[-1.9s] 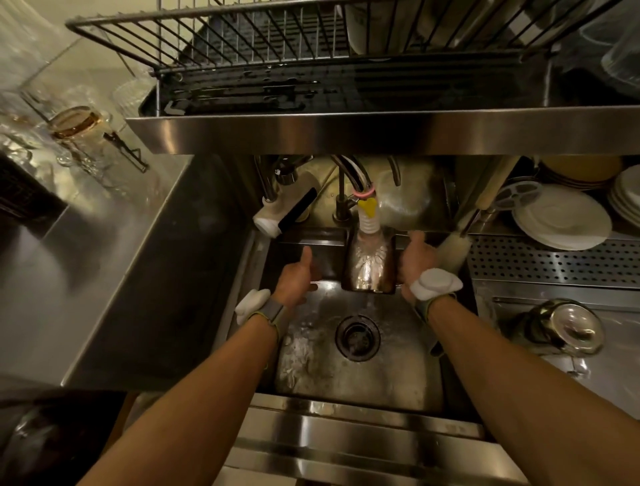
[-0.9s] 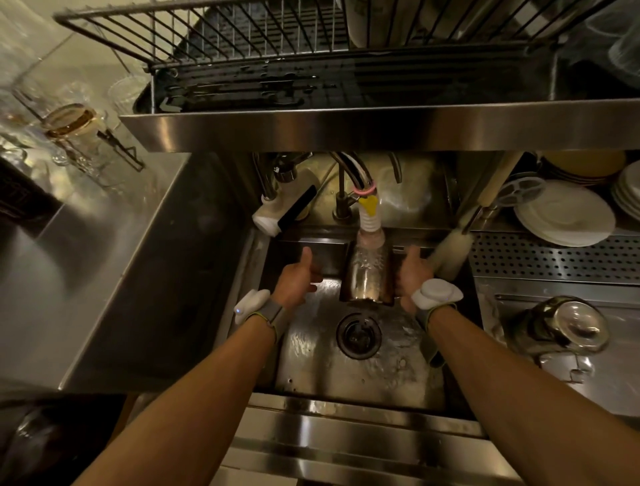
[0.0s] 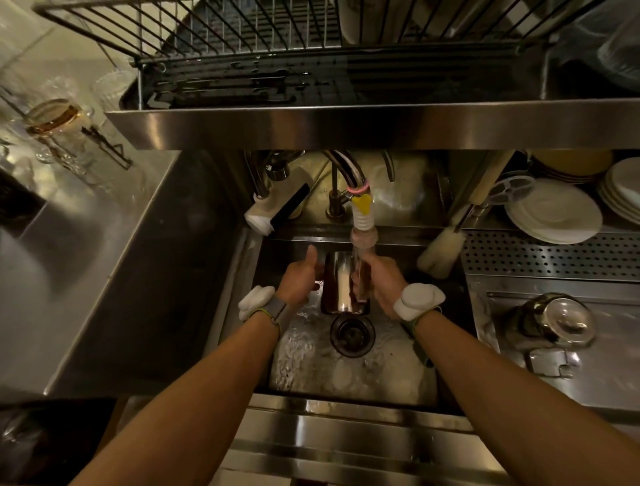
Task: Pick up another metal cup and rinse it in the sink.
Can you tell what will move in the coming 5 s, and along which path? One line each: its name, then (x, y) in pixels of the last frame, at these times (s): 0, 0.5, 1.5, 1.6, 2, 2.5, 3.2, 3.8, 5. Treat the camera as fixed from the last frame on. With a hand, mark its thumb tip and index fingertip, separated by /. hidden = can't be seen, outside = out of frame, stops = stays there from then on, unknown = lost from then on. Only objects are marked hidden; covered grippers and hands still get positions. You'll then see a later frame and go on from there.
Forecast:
stainless steel cup with handle: (345, 284) (349, 276) (352, 284) (354, 285) (357, 285) (350, 272) (353, 281) (357, 277) (360, 272)
left hand: (311, 243)/(327, 267) (314, 245)/(328, 266) (343, 260)/(344, 273) (349, 259)/(351, 275) (356, 255)/(354, 277) (359, 266)/(349, 267) (362, 253)/(351, 270) (341, 248)/(341, 249) (309, 248)/(313, 278)
right hand: (358, 249)/(355, 271) (369, 262)/(364, 277) (372, 238)/(359, 240) (368, 236)/(357, 236) (370, 244)/(359, 243) (381, 238)/(382, 255) (364, 251)/(366, 257) (356, 245)/(353, 265) (349, 280)/(380, 240)

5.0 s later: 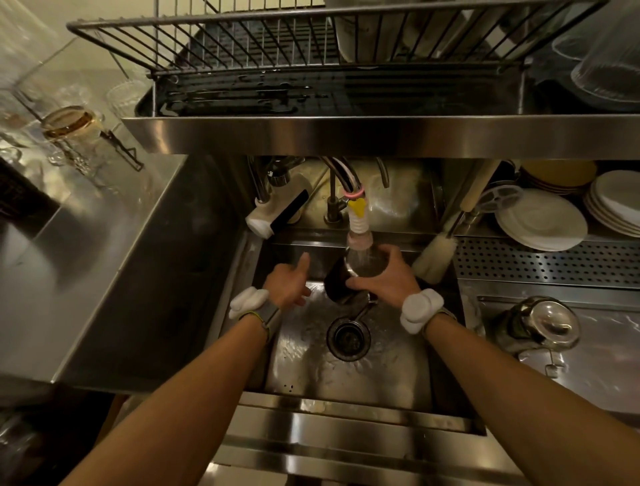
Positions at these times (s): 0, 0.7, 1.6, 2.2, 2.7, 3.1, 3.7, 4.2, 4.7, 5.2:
stainless steel cup with handle: (355, 275) (354, 262) (351, 267) (355, 271) (356, 271) (353, 270) (353, 271) (358, 287) (364, 290) (365, 291)
left hand: (306, 251)/(310, 280) (312, 259)/(313, 281) (314, 264)/(314, 285) (316, 223)/(300, 211) unknown
right hand: (345, 281)/(375, 245) (334, 281)/(366, 237) (343, 247)/(373, 240) (339, 284)/(364, 240) (340, 284)/(365, 240) (337, 282)/(361, 243) (339, 283)/(362, 241) (345, 299)/(369, 258) (351, 305)/(378, 260) (352, 303)/(379, 260)

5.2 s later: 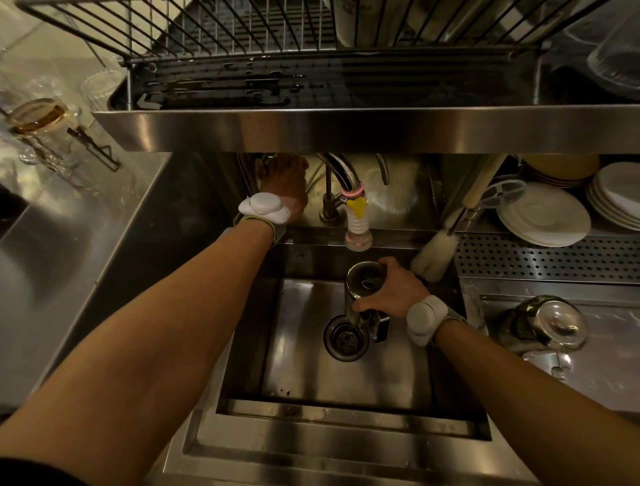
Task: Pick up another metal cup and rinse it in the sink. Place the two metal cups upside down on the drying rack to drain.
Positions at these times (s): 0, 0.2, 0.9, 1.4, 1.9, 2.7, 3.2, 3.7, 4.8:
stainless steel cup with handle: (365, 292) (364, 291) (360, 289) (371, 322) (426, 308) outside outside outside (388, 353)
smaller stainless steel cup with handle: (545, 325) (545, 325) (545, 325) (545, 325) (545, 325) (545, 325) (556, 320) (536, 300) (313, 331)
left hand: (296, 182)/(295, 162) (296, 185)/(296, 160) (357, 329)/(352, 273) (322, 329)/(310, 291) (378, 314)/(369, 304) (633, 350)/(547, 285) (587, 355)/(568, 296) (578, 336)/(537, 264) (328, 357)/(318, 311)
right hand: (352, 306)/(379, 259) (352, 306)/(379, 259) (348, 309)/(370, 256) (351, 344)/(370, 285) (399, 316)/(427, 253) outside outside (633, 331)/(628, 257) (370, 375)/(383, 324)

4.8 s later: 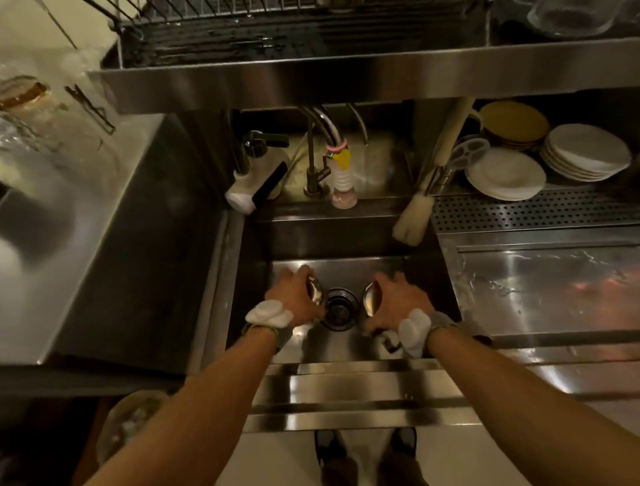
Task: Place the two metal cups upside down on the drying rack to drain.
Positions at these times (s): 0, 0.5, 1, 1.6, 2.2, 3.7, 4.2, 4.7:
stainless steel cup with handle: (380, 305) (383, 278) (373, 241) (372, 244) (379, 279) outside outside outside
smaller stainless steel cup with handle: (309, 295) (308, 272) (301, 235) (311, 236) (319, 266) outside outside outside
left hand: (325, 314)/(312, 275) (325, 292)/(307, 254) (317, 258)/(293, 220) (324, 258)/(300, 222) (332, 288)/(320, 239) outside outside outside
right hand: (366, 325)/(373, 280) (363, 293)/(379, 246) (362, 271)/(381, 221) (363, 275)/(384, 227) (365, 303)/(377, 243) outside outside outside

